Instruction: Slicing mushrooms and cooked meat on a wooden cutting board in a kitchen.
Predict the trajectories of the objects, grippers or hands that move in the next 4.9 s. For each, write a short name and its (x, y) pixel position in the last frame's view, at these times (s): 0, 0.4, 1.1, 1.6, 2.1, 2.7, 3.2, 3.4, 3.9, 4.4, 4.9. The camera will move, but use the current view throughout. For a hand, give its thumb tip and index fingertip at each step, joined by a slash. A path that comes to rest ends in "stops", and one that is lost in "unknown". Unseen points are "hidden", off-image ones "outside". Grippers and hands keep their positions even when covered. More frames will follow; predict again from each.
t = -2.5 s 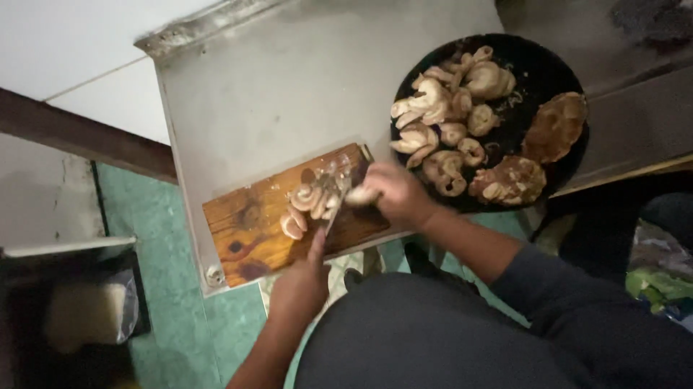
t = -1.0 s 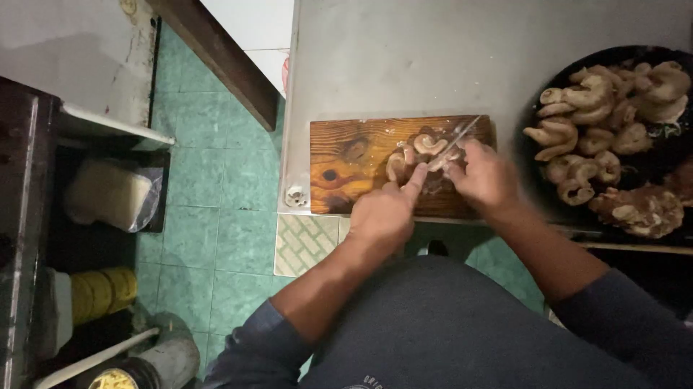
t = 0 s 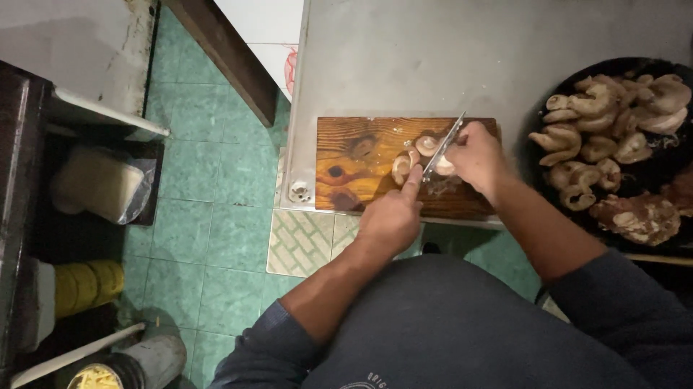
kitchen knife with cream handle: (432, 165) (432, 165) (436, 168) (441, 163) (433, 163) (416, 181) (396, 185) (380, 189) (385, 193) (412, 186) (403, 190)
pale curled piece of meat: (445, 164) (454, 156) (454, 157) (452, 159) (450, 156) (572, 134) hidden hidden hidden hidden hidden
pale curled piece of meat: (427, 145) (427, 145) (427, 145) (427, 145) (427, 145) (427, 145) (434, 153) (435, 151) (435, 156) (447, 148) (452, 153)
left hand: (419, 206)/(415, 168) (421, 206)/(414, 166) (407, 223)/(420, 173) (412, 211)/(426, 169) (412, 214)/(422, 173) (410, 230)/(400, 187) (393, 227)/(374, 187) (380, 234)/(361, 195) (377, 239)/(366, 197) (395, 234)/(390, 192) (389, 237)/(384, 198)
right hand: (448, 150)/(457, 144) (459, 160)/(462, 149) (455, 163)/(461, 152) (456, 163)/(459, 156) (465, 162)/(459, 151) (594, 145)/(602, 118) (430, 145)/(424, 126) (439, 146)/(428, 132) (446, 168)/(438, 152) (445, 156)/(449, 147) (459, 158)/(457, 151)

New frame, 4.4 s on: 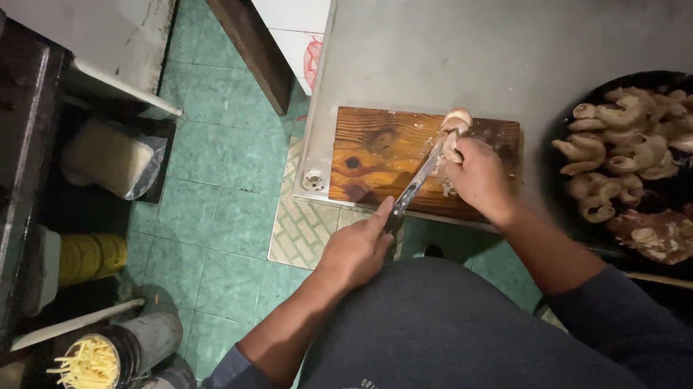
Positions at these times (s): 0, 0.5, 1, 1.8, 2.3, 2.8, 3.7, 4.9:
kitchen knife with cream handle: (412, 190) (402, 193) (405, 195) (442, 179) (422, 187) (424, 186) (415, 185) (370, 184)
pale curled piece of meat: (452, 153) (456, 159) (436, 184) (447, 190) (497, 158) (493, 179) (598, 135) (683, 123)
pale curled piece of meat: (457, 121) (457, 121) (457, 121) (457, 121) (457, 121) (457, 121) (457, 121) (448, 144)
left hand: (389, 237)/(388, 194) (383, 239)/(382, 199) (384, 240)/(385, 197) (397, 210)/(430, 175) (374, 233)/(402, 193) (373, 226)/(401, 192) (380, 227)/(393, 194) (356, 232)/(349, 192)
right hand: (449, 161)/(453, 152) (463, 165)/(461, 158) (443, 189)/(434, 182) (449, 190)/(447, 186) (498, 170)/(498, 163) (490, 182)/(497, 170) (612, 132)/(613, 129) (457, 157)/(432, 139)

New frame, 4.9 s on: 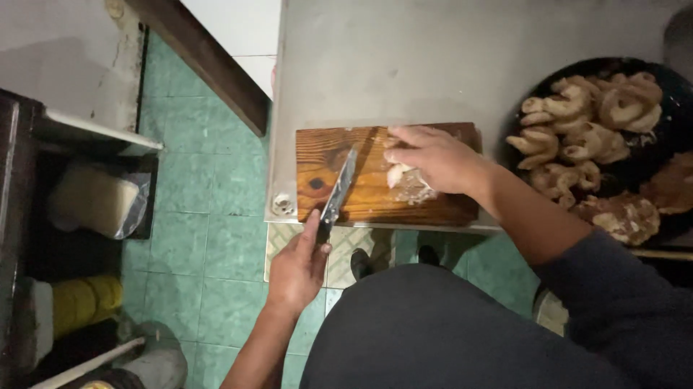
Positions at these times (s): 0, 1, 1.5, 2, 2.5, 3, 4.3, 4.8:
kitchen knife with cream handle: (336, 200) (336, 213) (334, 209) (335, 209) (336, 205) (330, 176) (330, 176) (352, 184)
pale curled piece of meat: (398, 157) (401, 152) (391, 170) (381, 147) (382, 161) (387, 158) (390, 170) (394, 165)
left hand: (329, 248)/(316, 211) (326, 257)/(317, 221) (324, 258)/(312, 221) (325, 254)/(312, 223) (327, 249)/(317, 223) (366, 197)/(377, 169) (370, 180)/(367, 177) (336, 230)/(331, 203)
right hand: (418, 165)/(392, 149) (397, 153)/(400, 148) (397, 164)/(380, 147) (397, 160)/(396, 148) (387, 164)/(382, 151) (392, 151)/(393, 130) (398, 176)/(392, 169) (410, 175)/(397, 164)

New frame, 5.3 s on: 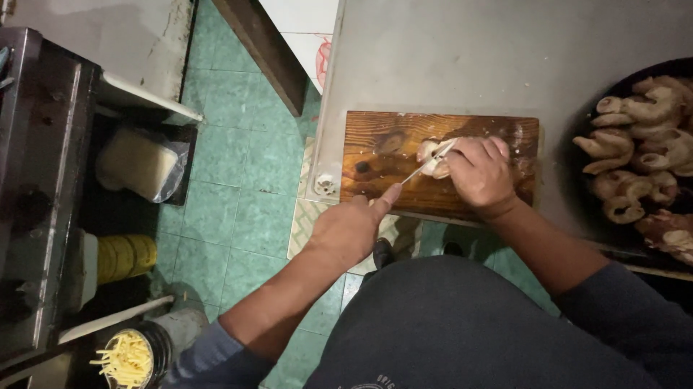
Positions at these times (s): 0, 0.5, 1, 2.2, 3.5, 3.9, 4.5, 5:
kitchen knife with cream handle: (417, 171) (414, 172) (391, 190) (466, 190) (406, 194) (452, 175) (420, 205) (496, 211)
pale curled piece of meat: (435, 158) (432, 159) (436, 155) outside hidden hidden hidden hidden
pile of white fat scraps: (483, 170) (483, 170) (483, 170) (483, 170) (483, 170) (483, 170) (483, 182) (502, 183)
left hand: (369, 222)/(396, 185) (366, 204)/(401, 173) (340, 233)/(368, 193) (444, 237)/(448, 191) (390, 232)/(376, 196) (418, 204)/(423, 166) (418, 247)/(399, 213) (491, 256)/(474, 218)
right hand: (449, 160)/(449, 156) (443, 160)/(448, 161) (458, 162)/(450, 153) outside outside (568, 158)/(576, 131) (540, 178)/(520, 143) (547, 175)/(525, 152)

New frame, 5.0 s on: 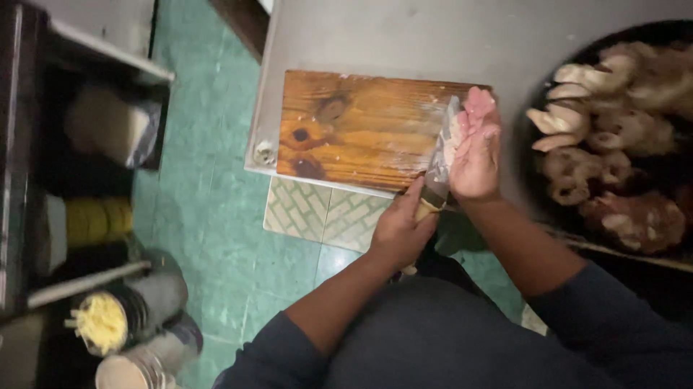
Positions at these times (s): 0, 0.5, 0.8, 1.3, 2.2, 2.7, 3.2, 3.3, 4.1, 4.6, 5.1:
kitchen knife with cream handle: (440, 168) (628, 267) outside outside (603, 144) (402, 133) (364, 103) (352, 105) (323, 103) (308, 106) (318, 98)
pile of white fat scraps: (456, 138) (691, 250) hidden hidden hidden hidden hidden hidden hidden hidden hidden
browned slab of cooked meat with fat: (637, 221) (637, 221) (637, 221) (637, 221) (637, 221) (637, 221) (552, 100) (548, 100) (467, 38) (409, 41) (386, 45)
left hand: (434, 215)/(419, 175) (580, 298)/(609, 250) (667, 376)/outside outside (538, 195)/(556, 167) (383, 190)/(369, 172) (349, 159)/(333, 139) (341, 160)/(325, 144) (318, 157)/(298, 130) (304, 160)/(287, 129) (309, 164)/(296, 122)
right hand: (495, 129)/(477, 103) outside outside outside (676, 356)/(690, 349) outside (525, 128)/(545, 75) (526, 130)/(544, 84) (476, 57)/(469, 10) (444, 71)/(448, 33) (411, 61)/(387, 37)

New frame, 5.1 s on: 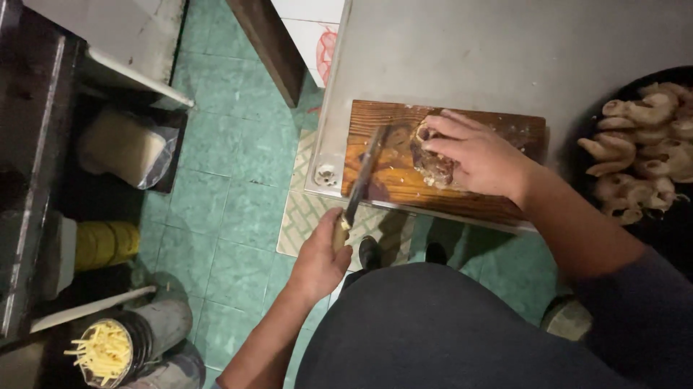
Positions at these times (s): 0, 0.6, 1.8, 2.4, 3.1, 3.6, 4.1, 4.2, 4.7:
kitchen knife with cream handle: (358, 186) (372, 195) (413, 196) (417, 177) (366, 177) (364, 172) (387, 168) (394, 169) (405, 183)
browned slab of cooked meat with fat: (435, 155) (434, 165) (441, 177) (442, 174) (452, 158) (452, 158) (452, 158) (452, 158) (428, 167)
small trimmed strip of meat fat: hidden hidden hidden (404, 173) (391, 156) hidden hidden hidden hidden
left hand: (347, 249)/(336, 208) (356, 242)/(347, 216) (390, 235)/(384, 218) (391, 222)/(389, 213) (371, 219)/(358, 199) (370, 220)/(362, 197) (378, 214)/(365, 187) (380, 221)/(369, 197) (380, 229)/(373, 218)
right hand: (448, 159)/(428, 139) (439, 187)/(439, 163) (435, 195)/(438, 180) (439, 196)/(437, 179) (411, 173)/(404, 157) (645, 195)/(653, 205) unknown

